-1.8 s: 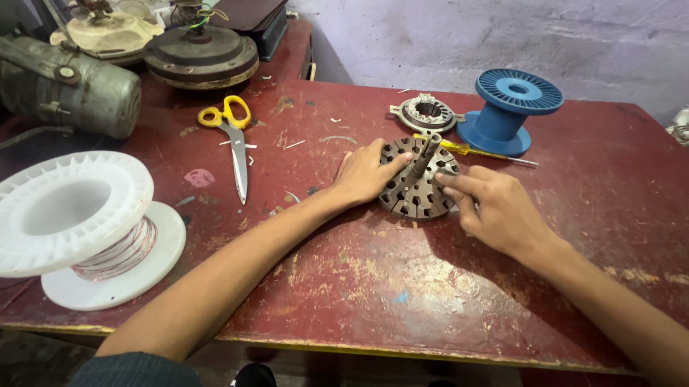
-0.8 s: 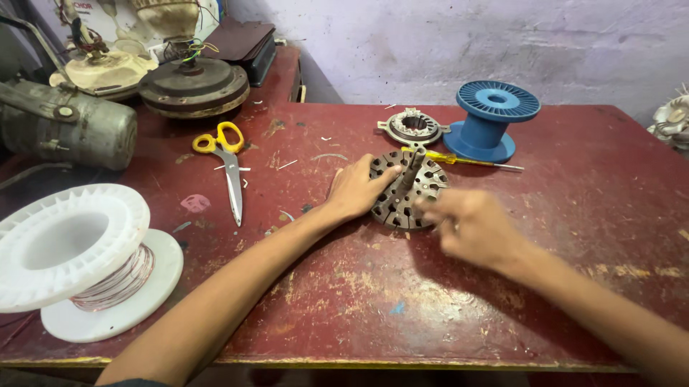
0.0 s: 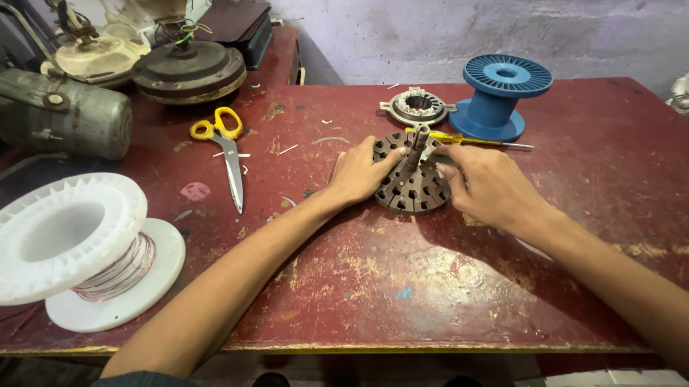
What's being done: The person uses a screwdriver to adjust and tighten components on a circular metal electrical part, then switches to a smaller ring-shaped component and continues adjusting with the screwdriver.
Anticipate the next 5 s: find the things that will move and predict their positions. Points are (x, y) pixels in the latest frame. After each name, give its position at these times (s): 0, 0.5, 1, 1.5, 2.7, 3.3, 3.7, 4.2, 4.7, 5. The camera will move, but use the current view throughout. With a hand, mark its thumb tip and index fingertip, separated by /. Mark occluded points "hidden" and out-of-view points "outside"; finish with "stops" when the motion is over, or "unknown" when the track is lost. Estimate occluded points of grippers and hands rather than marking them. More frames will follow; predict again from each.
tan sandpaper strip: (431, 154) (428, 168) hidden hidden (419, 174) (429, 169) (430, 179) hidden hidden hidden
left hand: (404, 150)/(377, 156) (402, 151)/(374, 157) (404, 149)/(374, 154) (401, 149)/(374, 156) (400, 148)/(374, 156) (401, 147)/(375, 154) (402, 148)/(377, 153) (402, 147)/(376, 153) (404, 149)/(378, 151) (392, 141)/(382, 149)
right hand: (448, 172)/(439, 157) (439, 186)/(420, 172) (434, 203)/(410, 192) (440, 188)/(424, 176) (438, 185)/(425, 176) (439, 184)/(421, 172) (440, 190)/(424, 177) (437, 200)/(419, 191) (442, 192)/(424, 181) (437, 199)/(420, 186)

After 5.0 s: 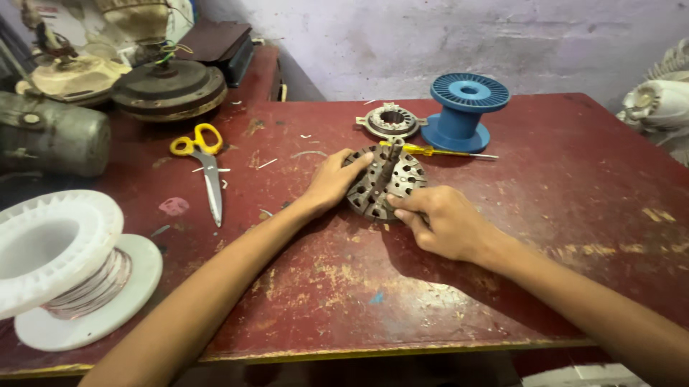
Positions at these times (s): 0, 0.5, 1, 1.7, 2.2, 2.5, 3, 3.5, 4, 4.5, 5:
slotted metal disc with shaft: (384, 184) (384, 186) (386, 189) (380, 192) (469, 180) (506, 167) (500, 173) stops
ring-shaped stator with mounting tabs: (391, 121) (391, 121) (391, 121) (391, 121) (391, 121) (391, 121) (391, 121) (391, 121) (373, 120) (357, 159) (372, 199)
left hand: (367, 157)/(359, 164) (370, 163)/(362, 154) (358, 145)/(360, 165) (355, 145)/(357, 168) (355, 148)/(361, 164) (355, 148)/(360, 164) (316, 117)/(339, 130) (300, 111)/(324, 120) (294, 106)/(332, 113) (301, 115)/(320, 125) (360, 165)/(361, 154)
right hand: (408, 211)/(393, 199) (418, 208)/(403, 199) (394, 186)/(407, 152) (380, 138)/(393, 166) (478, 117)/(479, 133) (531, 105)/(533, 118) (526, 101)/(522, 102) (381, 135)/(393, 112) (370, 139)/(389, 130) (358, 201)/(361, 165) (366, 237)/(370, 208)

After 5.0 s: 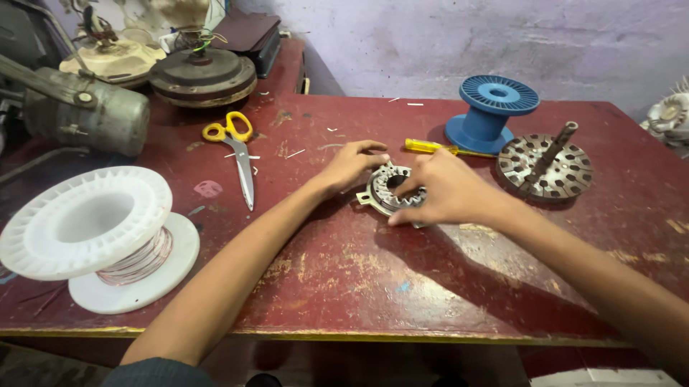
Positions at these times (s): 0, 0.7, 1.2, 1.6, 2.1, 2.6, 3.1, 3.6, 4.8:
yellow-handled screwdriver: (452, 151) (437, 148) (468, 116) (463, 166) (479, 146) (476, 150) (480, 144) (477, 142) (467, 144)
left hand: (385, 157)/(385, 147) (387, 164)/(388, 150) (389, 168)/(390, 152) (387, 166)/(390, 157) (385, 169)/(390, 167) stops
right hand: (393, 225)/(396, 198) (442, 154)/(438, 144) (448, 125)/(464, 106) (424, 189)/(416, 177) (431, 161)/(434, 159) (435, 169)/(429, 163) (436, 163)/(433, 156) (435, 159)/(432, 153) (438, 151)/(437, 154)

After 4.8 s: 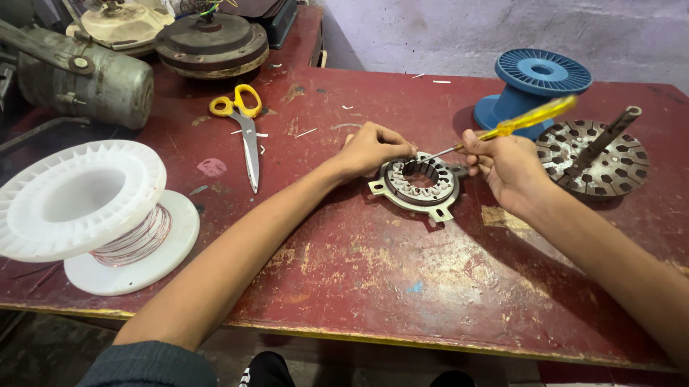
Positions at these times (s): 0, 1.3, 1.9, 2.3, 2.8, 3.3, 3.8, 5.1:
yellow-handled screwdriver: (504, 129) (510, 135) (510, 135) (511, 134) (511, 133) (513, 132) (513, 131) (527, 128)
left hand: (410, 150)/(410, 152) (413, 151)/(414, 152) (416, 156)/(412, 149) (419, 161)/(417, 151) stops
right hand: (468, 137)/(467, 140) (468, 138)/(466, 143) (470, 138)/(467, 141) (471, 136)/(469, 141) (470, 134)/(468, 142) (472, 132)/(475, 140) (473, 135)/(475, 142) (475, 121)/(490, 130)

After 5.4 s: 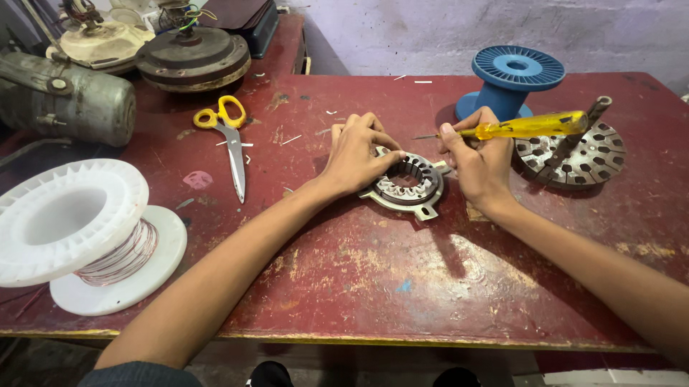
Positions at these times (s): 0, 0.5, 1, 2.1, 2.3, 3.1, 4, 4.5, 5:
yellow-handled screwdriver: (493, 131) (491, 131) (499, 120) (460, 149) (466, 149) (462, 144) (463, 140) (491, 129) (490, 127)
small white insulation paper piece: hidden (382, 124) hidden (316, 151) stops
left hand: (404, 157)/(397, 154) (380, 110)/(372, 113) (362, 113)/(352, 131) (383, 156)/(393, 148) (383, 157)/(393, 151) (384, 158)/(393, 152) (384, 158)/(393, 151) (366, 148)/(361, 150) (387, 153)/(390, 146)
right hand: (445, 125)/(459, 135) (443, 125)/(457, 136) (451, 119)/(460, 128) (417, 155)/(430, 150) (418, 148)/(431, 145) (420, 147)/(420, 150) (425, 143)/(426, 144) (439, 132)/(446, 132) (441, 132)/(448, 131)

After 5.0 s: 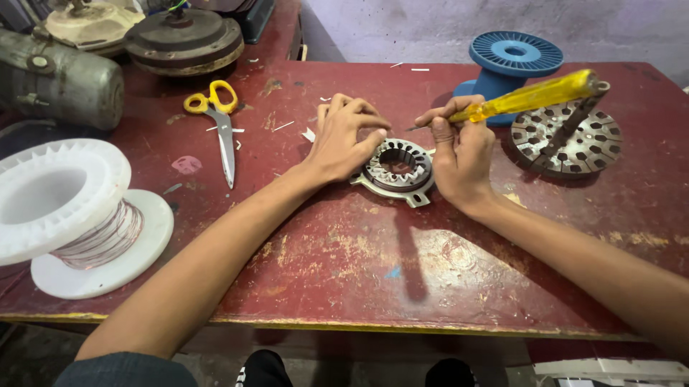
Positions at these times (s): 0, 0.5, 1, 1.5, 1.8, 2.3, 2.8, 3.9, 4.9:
small white insulation paper piece: hidden hidden hidden hidden hidden hidden hidden (384, 139) (370, 105)
left hand: (382, 137)/(385, 130) (385, 144)/(379, 140) (389, 142)/(378, 139) (376, 106)/(368, 110) (370, 105)/(357, 102) (379, 148)/(373, 139) (382, 153)/(372, 144) (381, 144)/(369, 147) (361, 93)/(352, 108)

